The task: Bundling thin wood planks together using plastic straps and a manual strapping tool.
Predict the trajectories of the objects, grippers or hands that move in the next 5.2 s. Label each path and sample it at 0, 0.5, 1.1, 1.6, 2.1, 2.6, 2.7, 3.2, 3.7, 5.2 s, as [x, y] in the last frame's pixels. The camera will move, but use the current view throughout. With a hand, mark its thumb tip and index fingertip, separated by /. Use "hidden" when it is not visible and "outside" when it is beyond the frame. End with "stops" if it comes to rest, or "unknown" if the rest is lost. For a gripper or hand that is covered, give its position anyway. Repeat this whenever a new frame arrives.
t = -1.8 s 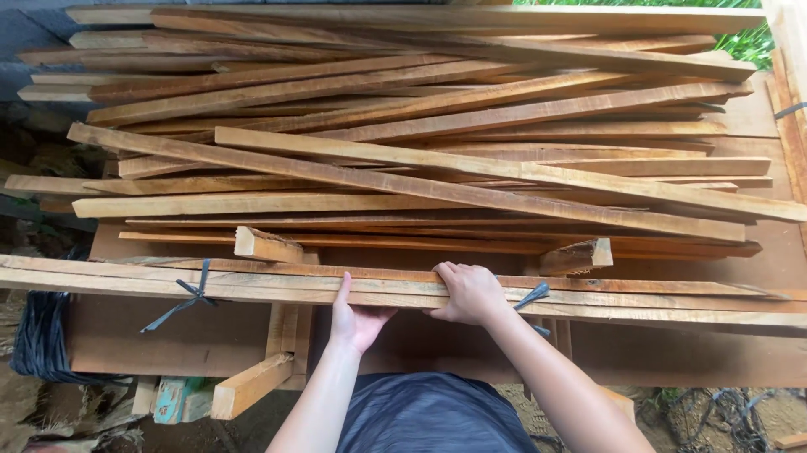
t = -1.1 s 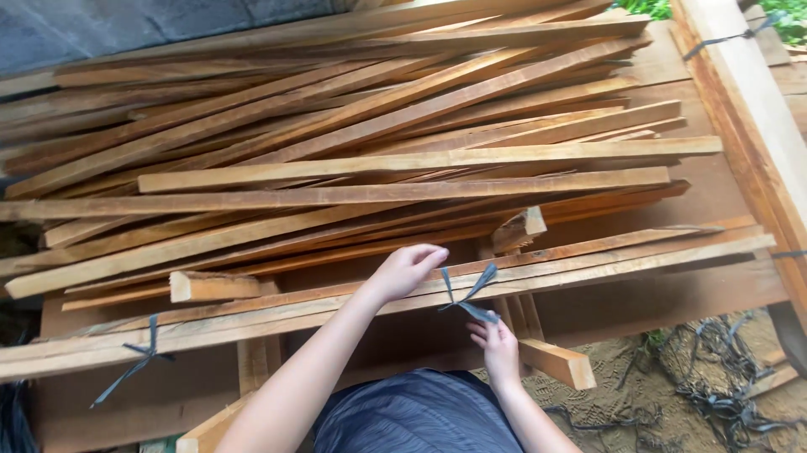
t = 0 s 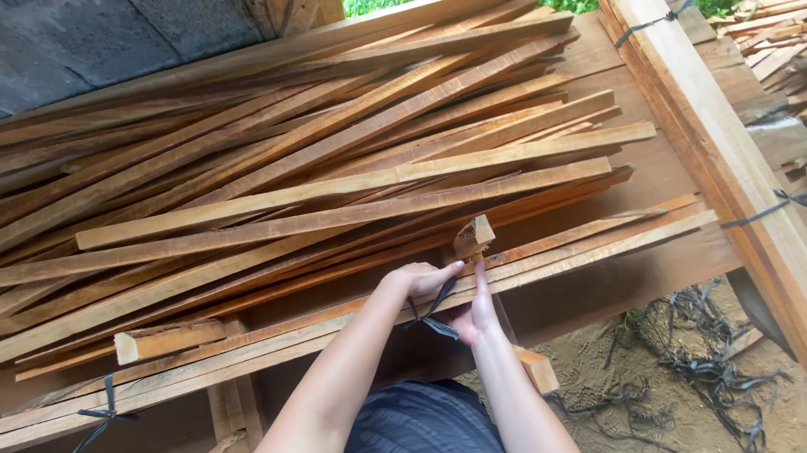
strapped bundle of thin wood planks: [306, 333] [290, 342] [270, 362] [255, 357] [240, 365] [276, 352] [279, 351] [301, 352] [298, 359] [304, 369]
left hand: [461, 263]/[443, 285] [307, 389]/[320, 384] outside [120, 419]/[158, 380] [179, 451]/outside [292, 416]/[320, 400] [282, 386]/[319, 361] [265, 374]/[305, 361] [265, 402]/[303, 383] [400, 382]/[372, 326]
right hand: [484, 255]/[443, 274] [360, 396]/[360, 397] [193, 389]/[243, 365] [193, 362]/[227, 351] [232, 367]/[236, 325] [335, 363]/[332, 309] [335, 359]/[340, 305] [343, 357]/[350, 308] [325, 337]/[350, 303] [455, 343]/[445, 348]

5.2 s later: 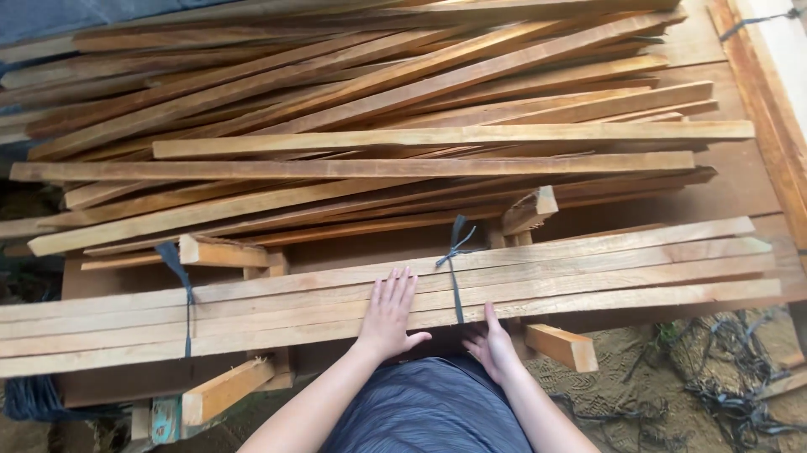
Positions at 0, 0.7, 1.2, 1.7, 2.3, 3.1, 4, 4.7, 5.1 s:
strapped bundle of thin wood planks: [340, 306] [337, 304] [338, 299] [341, 301] [311, 311] [312, 303] [287, 307] [329, 299] [340, 293]
left hand: [429, 334]/[412, 275] [420, 325]/[417, 276] [395, 330]/[360, 275] [387, 331]/[349, 277] [134, 334]/[141, 307] [167, 353]/[196, 338] [152, 355]/[191, 339] [317, 317]/[343, 316] [312, 322]/[334, 311]
right hand: [492, 304]/[477, 312] [494, 261]/[487, 286] [431, 330]/[488, 288] [397, 329]/[400, 270] [230, 323]/[232, 283] [158, 321]/[196, 305] [178, 316]/[183, 289] [366, 284]/[395, 258] [375, 276]/[395, 259]

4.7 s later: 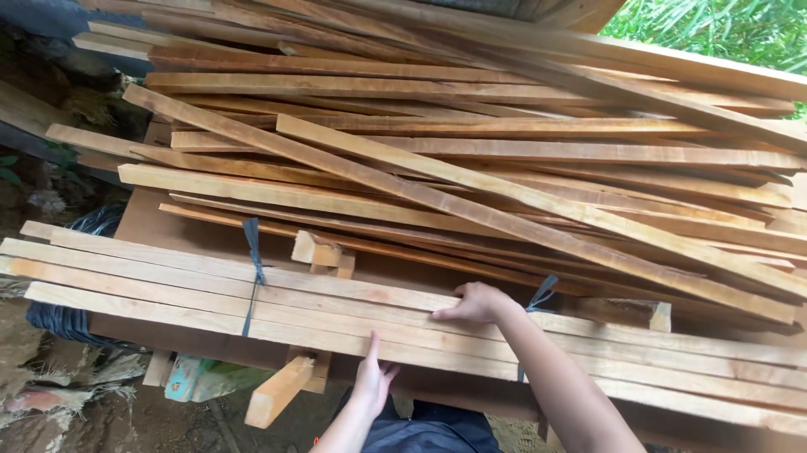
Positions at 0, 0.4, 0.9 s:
strapped bundle of thin wood planks: [397, 325] [410, 322] [420, 333]
left hand: [372, 334]/[388, 337] [368, 339]/[382, 329] [367, 352]/[375, 342]
right hand: [434, 319]/[459, 297] [447, 316]/[459, 299] [452, 317]/[466, 301]

